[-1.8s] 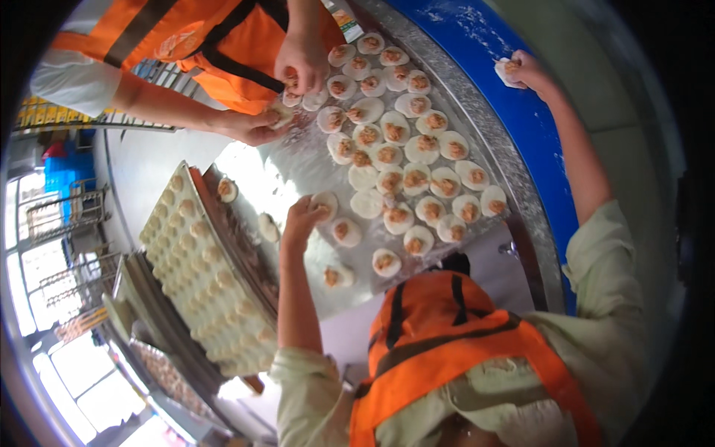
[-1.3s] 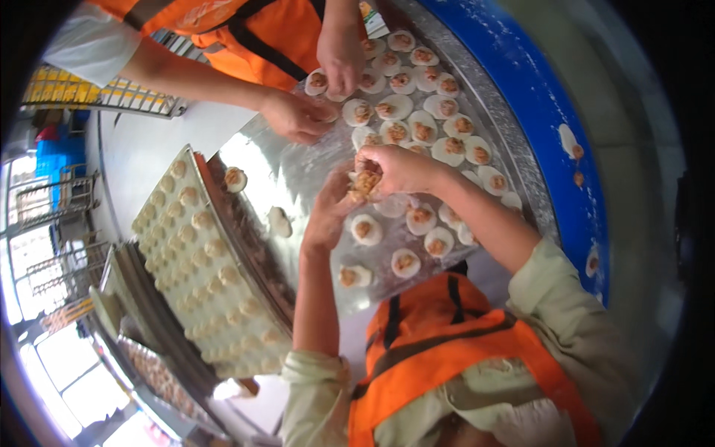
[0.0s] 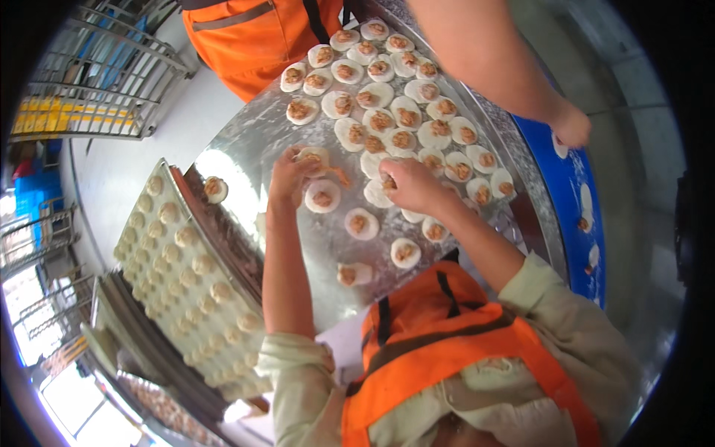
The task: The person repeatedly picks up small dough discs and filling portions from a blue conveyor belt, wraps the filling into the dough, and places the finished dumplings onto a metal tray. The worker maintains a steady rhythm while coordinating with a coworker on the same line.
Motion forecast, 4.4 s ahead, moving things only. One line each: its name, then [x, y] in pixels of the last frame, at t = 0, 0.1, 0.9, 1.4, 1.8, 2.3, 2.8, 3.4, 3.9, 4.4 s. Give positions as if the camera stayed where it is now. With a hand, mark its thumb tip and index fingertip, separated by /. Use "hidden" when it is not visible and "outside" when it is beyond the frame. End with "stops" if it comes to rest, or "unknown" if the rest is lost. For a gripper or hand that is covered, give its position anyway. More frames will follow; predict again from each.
dough disc with filling: [314, 161] [317, 160] [321, 160] [321, 160] [314, 165] [335, 196] stops
lump of meat filling: [388, 181] [385, 187] [381, 199] [376, 190] [377, 190] hidden hidden hidden hidden hidden
dough disc with filling: hidden hidden [569, 136] [569, 136] [569, 136] [569, 136] [547, 116] [570, 152] [381, 283] [313, 293]
left hand: [317, 159]/[313, 149] [321, 158]/[317, 147] [323, 155]/[321, 148] [325, 160]/[319, 143] [307, 166]/[305, 161] [302, 204]/[298, 195] [520, 136]/[521, 122] [546, 158]/[547, 146] [379, 293]/[378, 269] [304, 294]/[291, 272]
right hand: [393, 188]/[386, 174] [391, 190]/[384, 175] [386, 196]/[381, 177] [391, 188]/[389, 188] [393, 193]/[386, 181] [546, 160]/[543, 158] [539, 118]/[538, 111] [555, 150]/[549, 147] [380, 275]/[370, 253] [430, 266]/[426, 255]

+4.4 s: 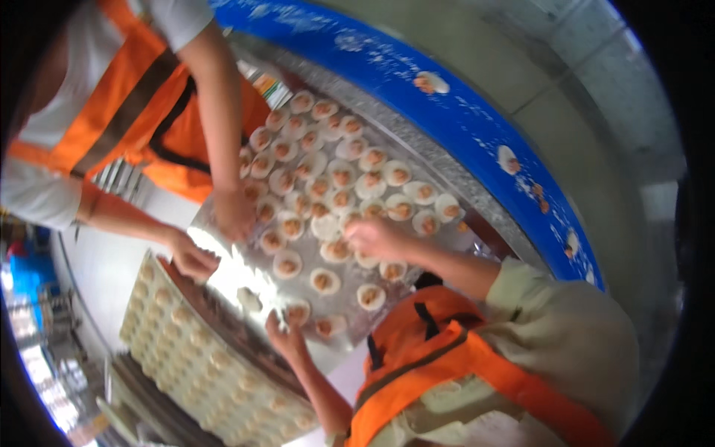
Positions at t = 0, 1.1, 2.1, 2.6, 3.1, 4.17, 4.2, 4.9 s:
dough disc with filling: [508, 160] [453, 111] [360, 240] [361, 295] [368, 299] [346, 297] stops
dough disc with filling: hidden hidden hidden hidden hidden [497, 155] [497, 155] [455, 127]
left hand: [291, 322]/[274, 310] [336, 276]/[326, 268] [283, 356]/[275, 350] [292, 361]/[285, 355] [360, 301]/[350, 298] [336, 322]/[325, 313] [333, 322]/[323, 313] [398, 262]/[397, 254]
right hand: [358, 237]/[352, 233] [455, 118]/[446, 102] [357, 250]/[347, 229] [356, 293]/[351, 279] [345, 289]/[356, 286] [352, 216]/[337, 214] [356, 217]/[340, 213] [447, 133]/[448, 127]

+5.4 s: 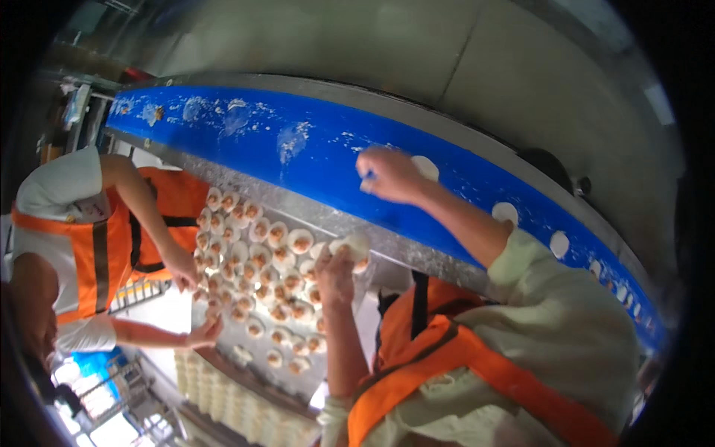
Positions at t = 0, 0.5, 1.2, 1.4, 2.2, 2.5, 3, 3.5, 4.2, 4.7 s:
dough disc with filling: [352, 248] [347, 173] [321, 172] [309, 186] [330, 305] [353, 310] [309, 335] stops
dough disc with filling: hidden hidden [330, 137] [314, 135] [270, 129] [305, 111] [305, 274] [289, 293] [285, 282] hidden
dough disc with filling: hidden hidden hidden hidden hidden hidden hidden hidden [355, 167] [322, 141]
left hand: [340, 247]/[340, 238] [340, 176]/[336, 167] [302, 184]/[303, 170] [296, 202]/[291, 186] [325, 317]/[316, 310] [356, 316]/[347, 315] [310, 335]/[302, 332] [310, 331]/[303, 332] [307, 344]/[299, 341] [321, 306]/[315, 300]
right hand: [364, 191]/[362, 178] [356, 175]/[342, 164] [329, 176]/[320, 171] [311, 156]/[305, 150] [270, 125]/[259, 117] [309, 116]/[301, 109] [314, 275]/[299, 274] [291, 291]/[281, 295] [346, 207]/[343, 204] [319, 141]/[320, 129]

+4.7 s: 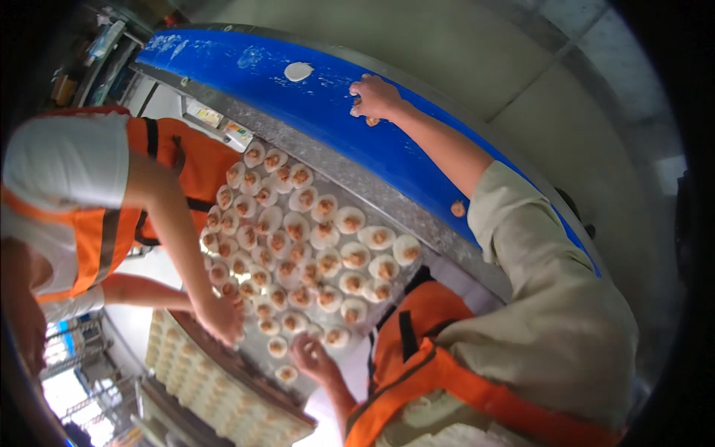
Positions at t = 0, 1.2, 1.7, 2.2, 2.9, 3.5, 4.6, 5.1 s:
dough disc with filling: [360, 103] [371, 89] [358, 257] [261, 358] [257, 363] stops
dough disc with filling: hidden hidden [439, 217] [439, 217] [405, 122] [356, 185] [260, 331] hidden
left hand: [312, 344]/[305, 334] [363, 134]/[352, 123] [374, 260]/[361, 244] [268, 353]/[263, 346] [261, 339]/[252, 332] [370, 197]/[372, 187] [281, 317]/[279, 308] [248, 344]/[234, 336]
right hand: [356, 105]/[359, 91] [374, 79]/[366, 78] [364, 252]/[366, 240] [268, 360]/[276, 358] [423, 116]/[428, 110] [367, 148]/[367, 137] [397, 243]/[383, 223] [454, 140]/[456, 141]

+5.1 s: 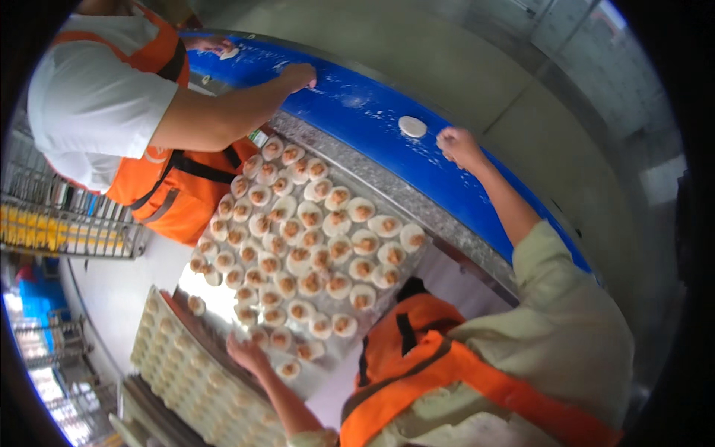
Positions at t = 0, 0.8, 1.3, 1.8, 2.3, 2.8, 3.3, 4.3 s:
dough disc with filling: [412, 126] [434, 119] [399, 135] [398, 161] [367, 338] [291, 418] [215, 362] [201, 367]
lump of meat filling: hidden [409, 118] [398, 133] [396, 207] [391, 277] [357, 350] [311, 339] hidden
left hand: [247, 336]/[233, 329] [415, 176]/[414, 172] [382, 180]/[381, 177] [384, 208]/[393, 197] [363, 286]/[377, 272] [338, 357]/[342, 343] [232, 336]/[234, 328] [227, 341]/[219, 335]
right hand: [439, 142]/[440, 143] [418, 159]/[415, 150] [396, 144]/[397, 141] [416, 195]/[399, 181] [394, 282]/[386, 269] [370, 337]/[358, 336] [324, 334]/[313, 330] [224, 286]/[222, 282]

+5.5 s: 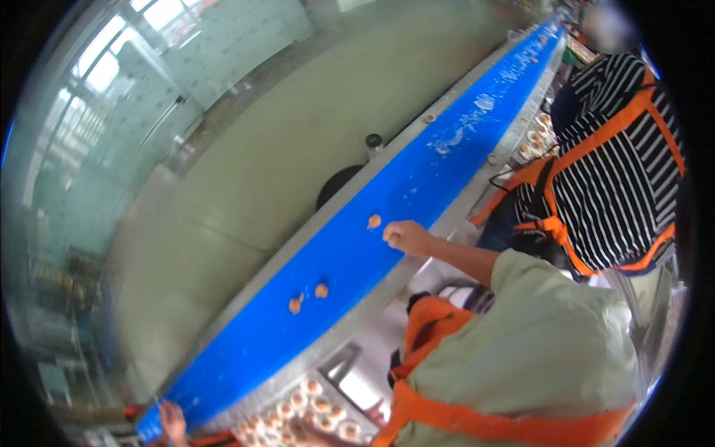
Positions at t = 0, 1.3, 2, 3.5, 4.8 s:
lump of meat filling: [374, 221] [423, 206] [415, 168] [434, 131] hidden
left hand: [299, 416]/[293, 415] [313, 321]/[308, 316] [312, 314]/[306, 308] [340, 246]/[336, 243] [340, 253]/[338, 250]
right hand: [388, 241]/[387, 240] [421, 199]/[420, 202] [416, 166]/[414, 165] [429, 138]/[428, 131] [466, 141]/[467, 132]

